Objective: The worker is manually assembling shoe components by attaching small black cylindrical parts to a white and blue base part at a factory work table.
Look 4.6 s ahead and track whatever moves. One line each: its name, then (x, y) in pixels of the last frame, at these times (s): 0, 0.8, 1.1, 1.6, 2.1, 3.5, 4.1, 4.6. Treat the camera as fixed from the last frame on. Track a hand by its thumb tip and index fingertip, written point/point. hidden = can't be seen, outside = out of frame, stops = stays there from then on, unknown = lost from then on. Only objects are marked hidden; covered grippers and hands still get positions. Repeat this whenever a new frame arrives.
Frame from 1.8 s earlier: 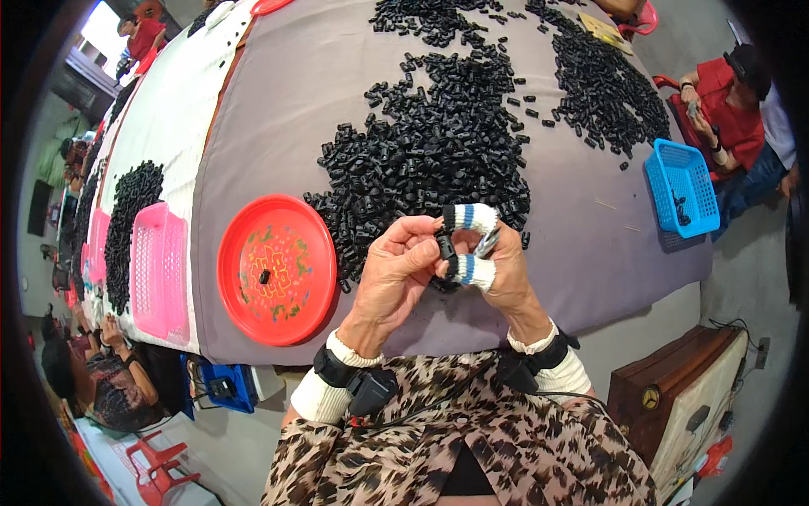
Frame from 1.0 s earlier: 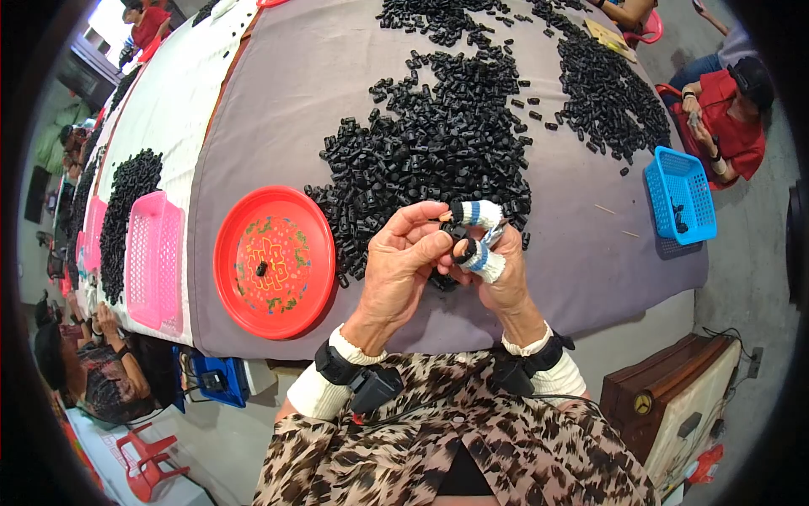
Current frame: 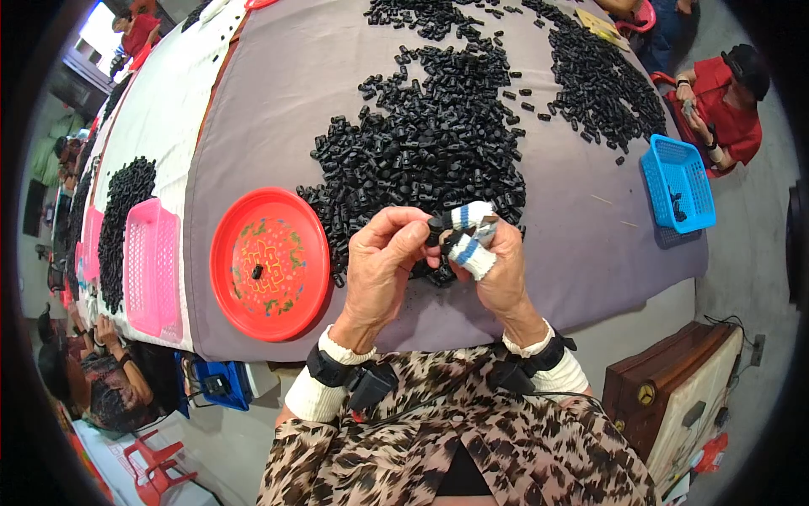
small trimming knife with wrapped handle: (484, 231) (450, 228) (447, 225) (444, 232) (441, 241) (442, 238) (451, 230) (443, 229)
small black cylindrical part: (436, 228) (429, 235) (436, 240) (439, 245) (437, 247) (438, 251) (433, 245) (428, 248)
right hand: (447, 240)/(448, 230) (428, 263)/(444, 238) (431, 266)/(454, 236) (433, 268)/(455, 241) (430, 271)/(453, 241) (428, 272)/(450, 244) (430, 269)/(449, 242) (424, 266)/(444, 241)

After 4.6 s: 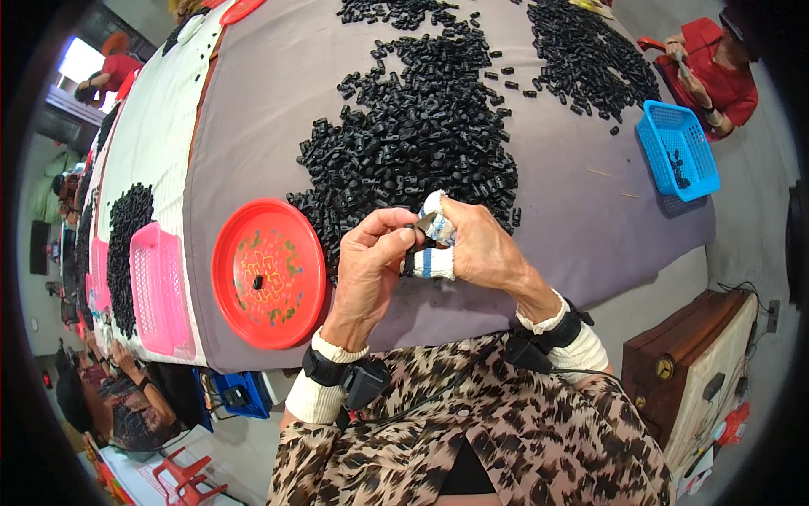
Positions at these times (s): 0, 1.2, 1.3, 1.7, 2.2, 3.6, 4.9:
small trimming knife with wrapped handle: (429, 221) (421, 223) (413, 225) (404, 214) (414, 209) (416, 225) (419, 226)
small black cylindrical part: (412, 243) (256, 273) stops
small black cylindrical part: (258, 282) (261, 286) (267, 282) (342, 235) (398, 229) (409, 241) (414, 240)
left hand: (402, 231)/(404, 214) (263, 282)/(257, 283) (263, 276)/(261, 276) (331, 222)/(341, 213) (382, 215)/(399, 195) (398, 224)/(412, 208) (398, 223)/(414, 209)
right hand: (412, 261)/(431, 233) (419, 244)/(415, 239) (413, 245)/(410, 239) (384, 253)/(393, 220) (401, 259)/(421, 226) (411, 256)/(432, 233) (416, 263)/(439, 233)

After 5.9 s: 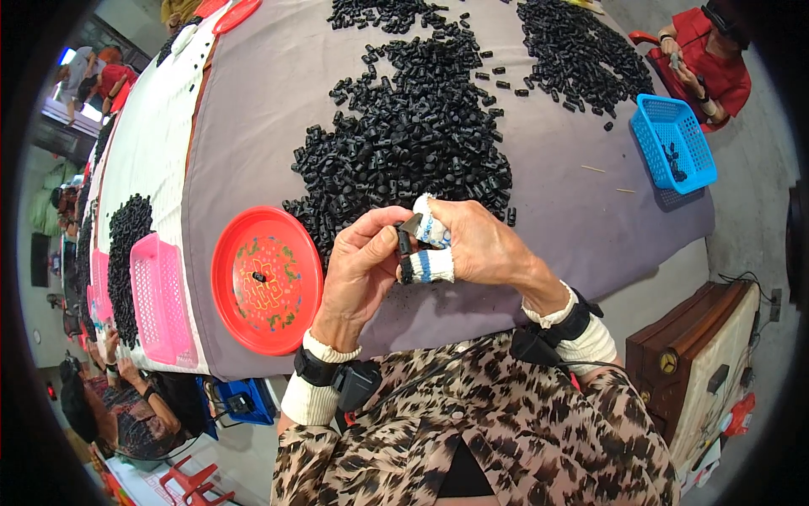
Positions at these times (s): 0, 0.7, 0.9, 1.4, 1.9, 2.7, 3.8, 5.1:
small trimming knife with wrapped handle: (413, 224) (413, 228) (414, 230) (416, 217) (421, 209) (458, 189) (435, 190) (424, 220)
small black cylindrical part: (403, 240) (406, 238) (406, 242) (398, 232) (396, 234) (239, 237) stops
small black cylindrical part: hidden hidden hidden hidden hidden hidden (396, 213) (404, 233)
left hand: (386, 228)/(404, 211) (394, 225)/(409, 210) (396, 222)/(409, 208) (389, 228)/(400, 210) (380, 225)/(395, 210) (391, 195)/(380, 188) (379, 210)/(386, 193) (381, 219)/(405, 207)
right hand: (408, 268)/(426, 239) (407, 262)/(433, 234) (408, 261)/(431, 231) (401, 262)/(423, 235) (405, 248)/(426, 225) (454, 210)/(451, 206) (409, 224)/(407, 204) (410, 258)/(422, 232)

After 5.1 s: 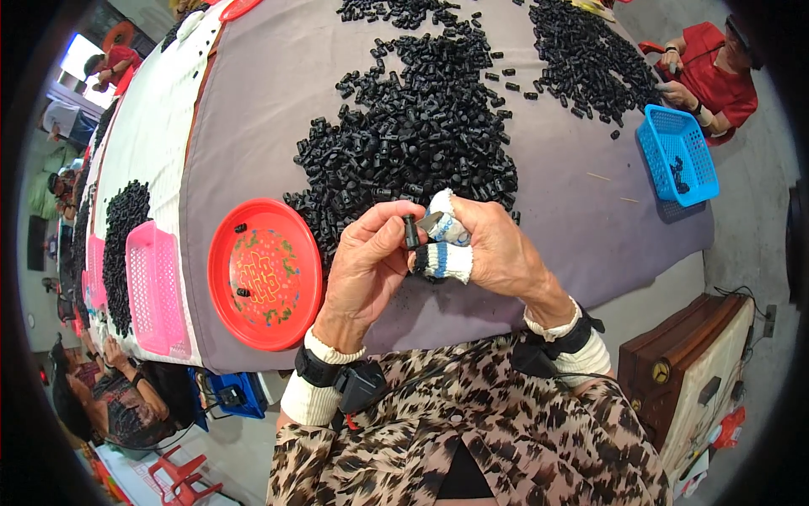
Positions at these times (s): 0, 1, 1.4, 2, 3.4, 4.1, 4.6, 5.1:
small trimming knife with wrapped handle: (432, 221) (449, 225) (448, 225) (449, 225) (459, 217) (436, 218) (423, 221) (416, 224)
left hand: (389, 218)/(413, 207) (409, 220)/(410, 203) (410, 221)/(413, 207) (400, 219)/(413, 205) (391, 209)/(415, 206) (391, 213)/(413, 198) (393, 220)/(415, 204) (390, 221)/(412, 206)
right hand: (417, 260)/(429, 233) (420, 247)/(434, 220) (421, 247)/(434, 219) (424, 245)/(435, 217) (428, 241)/(434, 210) (421, 244)/(439, 222) (410, 265)/(438, 231) (409, 265)/(431, 231)

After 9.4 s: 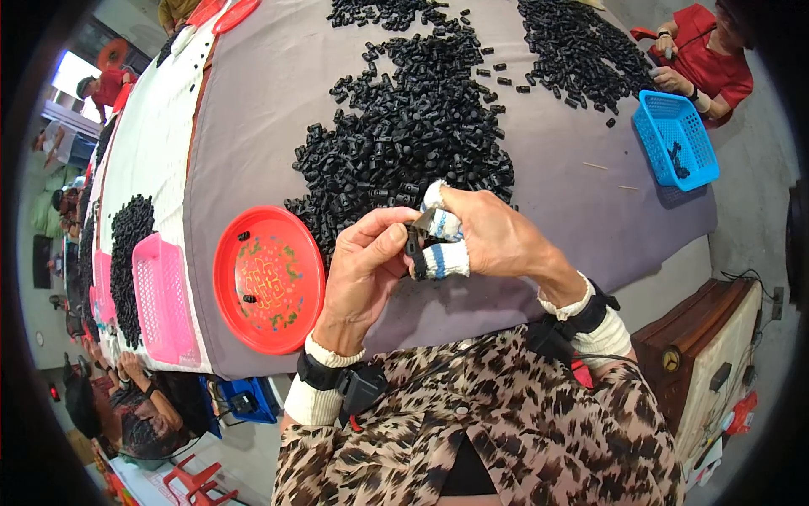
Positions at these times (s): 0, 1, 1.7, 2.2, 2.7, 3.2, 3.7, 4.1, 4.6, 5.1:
small trimming knife with wrapped handle: (427, 220) (418, 231) (418, 224) (417, 232) (417, 230) (417, 231) (417, 233) (424, 211) (428, 199) (417, 216)
left hand: (396, 227)/(412, 214) (398, 225)/(413, 214) (387, 226)/(409, 213) (391, 228)/(412, 216) (391, 232)/(411, 218) (395, 231)/(412, 216) (398, 223)/(413, 210) (392, 231)/(402, 208) (392, 223)/(408, 208) (379, 220)/(400, 206)
right hand: (419, 261)/(442, 227) (416, 267)/(434, 233) (414, 271)/(431, 228) (415, 274)/(438, 231) (416, 271)/(437, 231) (415, 270)/(439, 231) (415, 265)/(436, 231) (410, 257)/(427, 221) (415, 238)/(430, 210) (408, 262)/(424, 228)

